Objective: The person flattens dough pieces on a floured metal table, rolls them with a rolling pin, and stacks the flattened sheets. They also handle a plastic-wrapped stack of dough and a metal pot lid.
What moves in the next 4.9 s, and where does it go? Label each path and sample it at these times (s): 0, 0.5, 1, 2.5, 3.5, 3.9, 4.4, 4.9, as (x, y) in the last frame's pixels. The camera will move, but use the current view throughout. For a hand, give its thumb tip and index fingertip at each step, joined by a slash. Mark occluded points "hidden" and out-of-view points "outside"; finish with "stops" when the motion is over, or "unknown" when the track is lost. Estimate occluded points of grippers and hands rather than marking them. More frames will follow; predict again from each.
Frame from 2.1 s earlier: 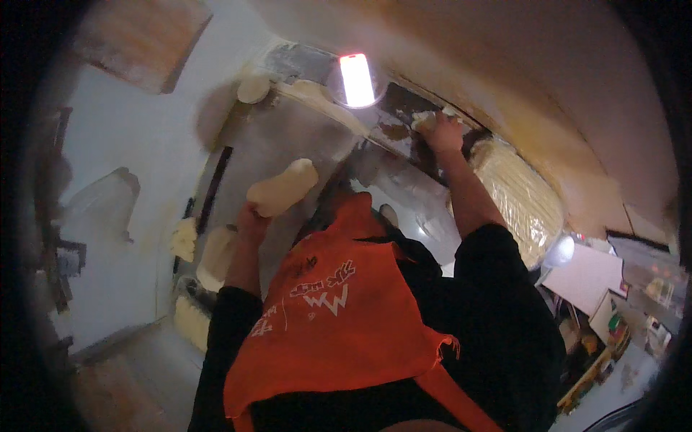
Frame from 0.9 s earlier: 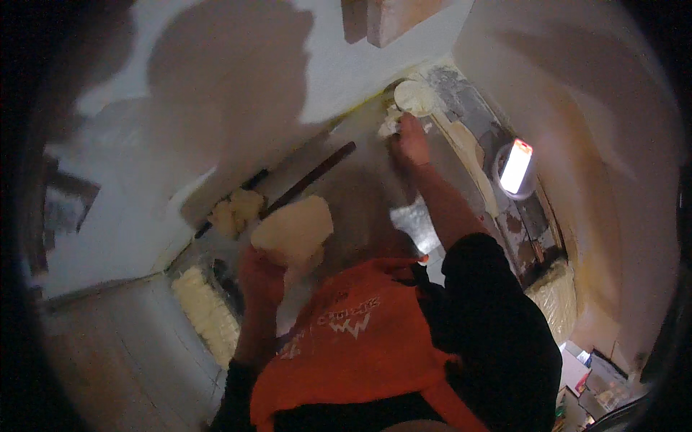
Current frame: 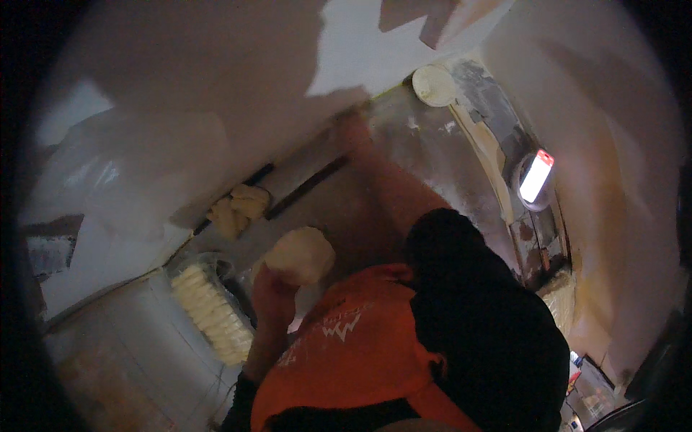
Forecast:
crumpled white rag: (339, 124) (399, 116) (363, 120) (553, 235) stops
dark wooden rolling pin: (308, 187) (308, 187) (308, 187) (308, 187) (335, 227) (299, 229) (266, 233) (251, 221)
white flour bowl: (435, 85) (435, 85) (435, 85) (435, 85) (435, 85) (434, 85) (422, 112) (430, 122)
flat oval dough sheet: (299, 256) (293, 265) (308, 247) (468, 251) (371, 186) stops
left hand: (287, 275)/(285, 262) (272, 293)/(275, 269) (274, 289)/(275, 266) (469, 281)/(463, 257) (295, 226)/(300, 214) (257, 236)/(260, 227) (231, 246)/(232, 240) (261, 242)/(259, 229)
right hand: (337, 129)/(341, 123) (403, 118)/(406, 109) (364, 124)/(360, 113) (492, 211)/(470, 211) (443, 111)/(440, 109) (437, 101)/(436, 105) (431, 126)/(433, 121) (434, 130)/(430, 134)

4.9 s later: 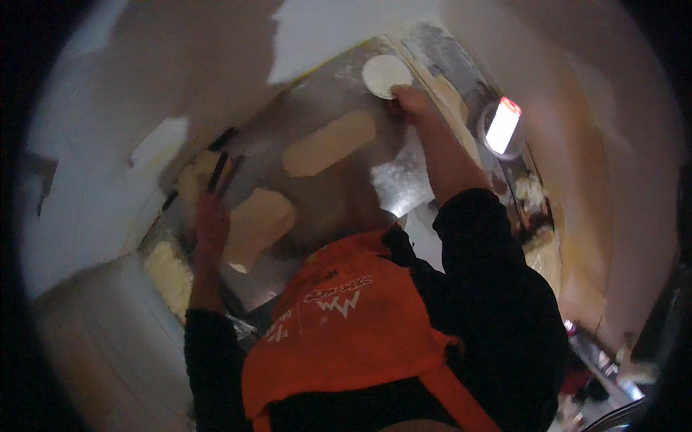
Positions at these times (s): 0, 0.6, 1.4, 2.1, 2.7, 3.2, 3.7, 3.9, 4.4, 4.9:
dark wooden rolling pin: (213, 189) (223, 200) stops
white flour bowl: (386, 77) (442, 218) hidden hidden (441, 189) (443, 190) (467, 207) (455, 193) (402, 94) (396, 52)
left hand: (221, 207)/(219, 194) (326, 222)/(326, 234) (331, 229)/(323, 235) (322, 243)/(315, 248) (331, 231)/(322, 243) (337, 229)/(326, 240) (348, 232)/(345, 232) (336, 231)/(335, 226) (229, 234)/(221, 231) (223, 235)/(216, 240)
right hand: (393, 88)/(390, 93) (442, 232)/(438, 226) (427, 166)/(430, 166) (431, 147)/(435, 146) (440, 170)/(445, 167) (449, 195)/(454, 190) (459, 225)/(462, 221) (453, 213)/(458, 210) (409, 104)/(405, 105) (405, 70)/(407, 65)

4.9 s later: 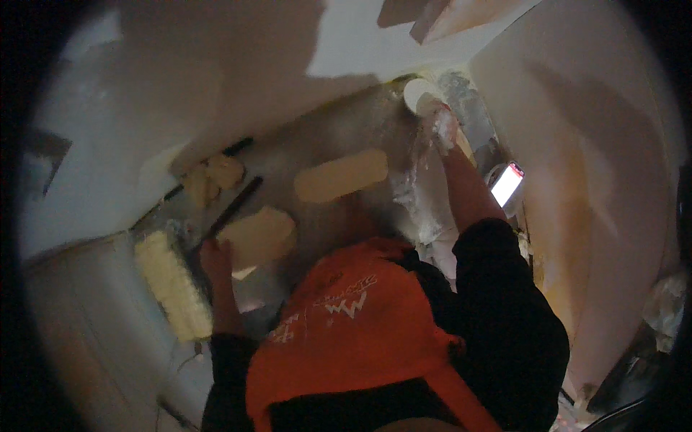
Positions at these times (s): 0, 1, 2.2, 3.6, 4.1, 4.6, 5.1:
flat oval dough sheet: hidden (259, 231) (338, 173) (328, 171) hidden hidden hidden
flat oval dough sheet: hidden hidden hidden (259, 237) (327, 176) stops
left hand: (225, 239)/(217, 242) (264, 209)/(263, 206) (304, 188)/(296, 181) (247, 242)/(240, 238) (293, 186)/(287, 180) (290, 199)/(288, 195) (229, 252)/(218, 242)
right hand: (427, 114)/(429, 108) (372, 174)/(366, 157) (372, 148)/(372, 134) (370, 152)/(369, 137) (354, 150)/(361, 135) (409, 111)/(412, 103) (378, 133)/(375, 132)

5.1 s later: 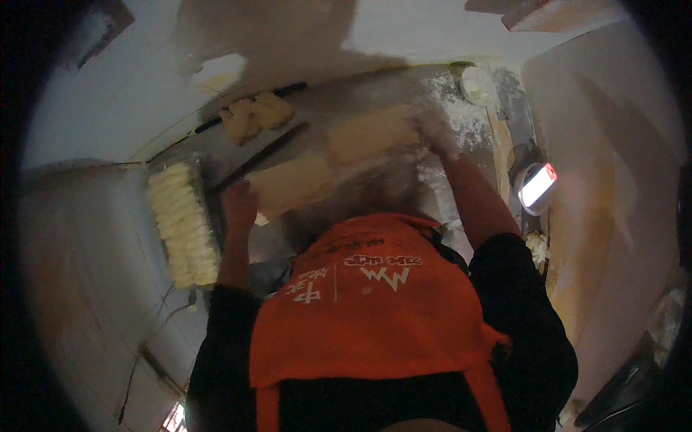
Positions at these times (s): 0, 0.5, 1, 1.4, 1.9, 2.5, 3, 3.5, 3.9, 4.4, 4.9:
flat oval dough sheet: (290, 184) (291, 181) (376, 142) (374, 137) (375, 134) (375, 134) hidden hidden hidden hidden hidden
flat oval dough sheet: hidden hidden hidden hidden (293, 187) (293, 182) (380, 149) (374, 137) stops
left hand: (253, 195)/(243, 183) (262, 186)/(251, 178) (353, 143)/(348, 134) (337, 146)/(325, 149) (265, 180)/(257, 167) (264, 188)/(255, 188) (355, 141)/(352, 144) (341, 142)/(331, 143) (277, 160)/(272, 155) (259, 190)/(252, 188) (298, 169)/(295, 176)
right hand: (433, 107)/(429, 106) (428, 128)/(425, 119) (407, 126)/(400, 124) (419, 123)/(421, 110) (474, 102)/(476, 96) (441, 117)/(443, 111) (408, 133)/(399, 130) (414, 120)/(420, 117) (464, 103)/(467, 91) (422, 118)/(421, 112) (438, 123)/(426, 117)

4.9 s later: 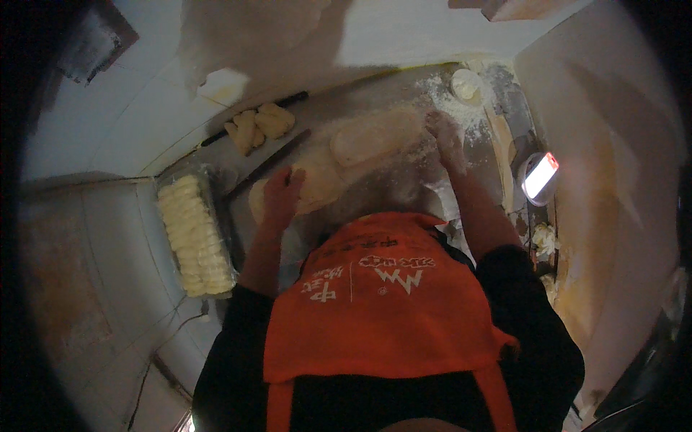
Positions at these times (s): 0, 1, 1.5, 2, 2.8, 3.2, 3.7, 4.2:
flat oval dough sheet: (303, 185) (380, 138) (376, 137) (376, 137) hidden hidden hidden hidden
flat oval dough sheet: hidden hidden (300, 194) (294, 191) (373, 160) (376, 142) stops
left hand: (303, 173)/(301, 181) (363, 166)/(360, 139) (275, 196)/(267, 183) (267, 199)/(254, 197) (355, 147)/(348, 140) (343, 142)/(336, 135) (353, 154)/(343, 131) (265, 203)/(260, 197)
right hand: (436, 121)/(425, 117) (451, 95)/(455, 87) (440, 115)/(440, 109) (428, 125)/(427, 122) (398, 133)/(386, 136) (404, 124)/(413, 126) (455, 94)/(456, 89) (424, 125)/(425, 116)

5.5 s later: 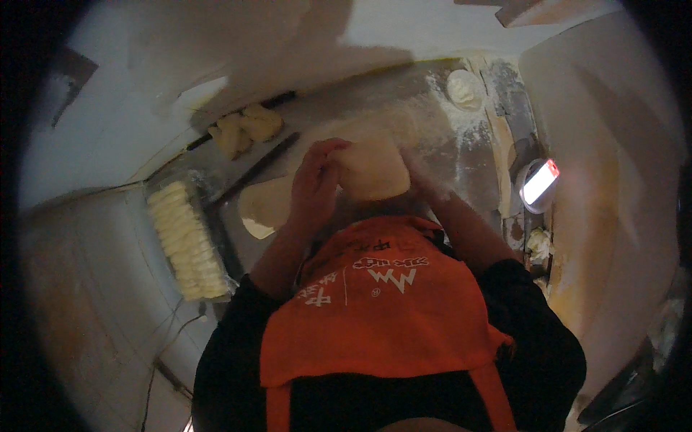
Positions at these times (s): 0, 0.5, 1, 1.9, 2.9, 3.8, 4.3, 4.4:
flat oval dough sheet: (370, 167) (373, 143) (369, 140) (369, 140) hidden hidden hidden hidden
flat oval dough sheet: hidden hidden hidden (284, 199) (375, 143) (371, 138) (371, 138) hidden
flat oval dough sheet: hidden hidden hidden hidden hidden (285, 197) (327, 189) (359, 178)
left hand: (330, 166)/(335, 149) (330, 151)/(327, 145) (304, 170)/(299, 157) (272, 197)/(266, 195) (339, 151)/(325, 137) (260, 199)/(248, 198) (308, 176)/(309, 171) (329, 167)/(326, 158)
right hand: (382, 164)/(380, 149) (413, 128)/(421, 123) (460, 90)/(460, 87) (427, 124)/(424, 111) (440, 120)/(444, 118) (445, 113)/(441, 100) (409, 152)/(404, 130) (403, 152)/(399, 132)

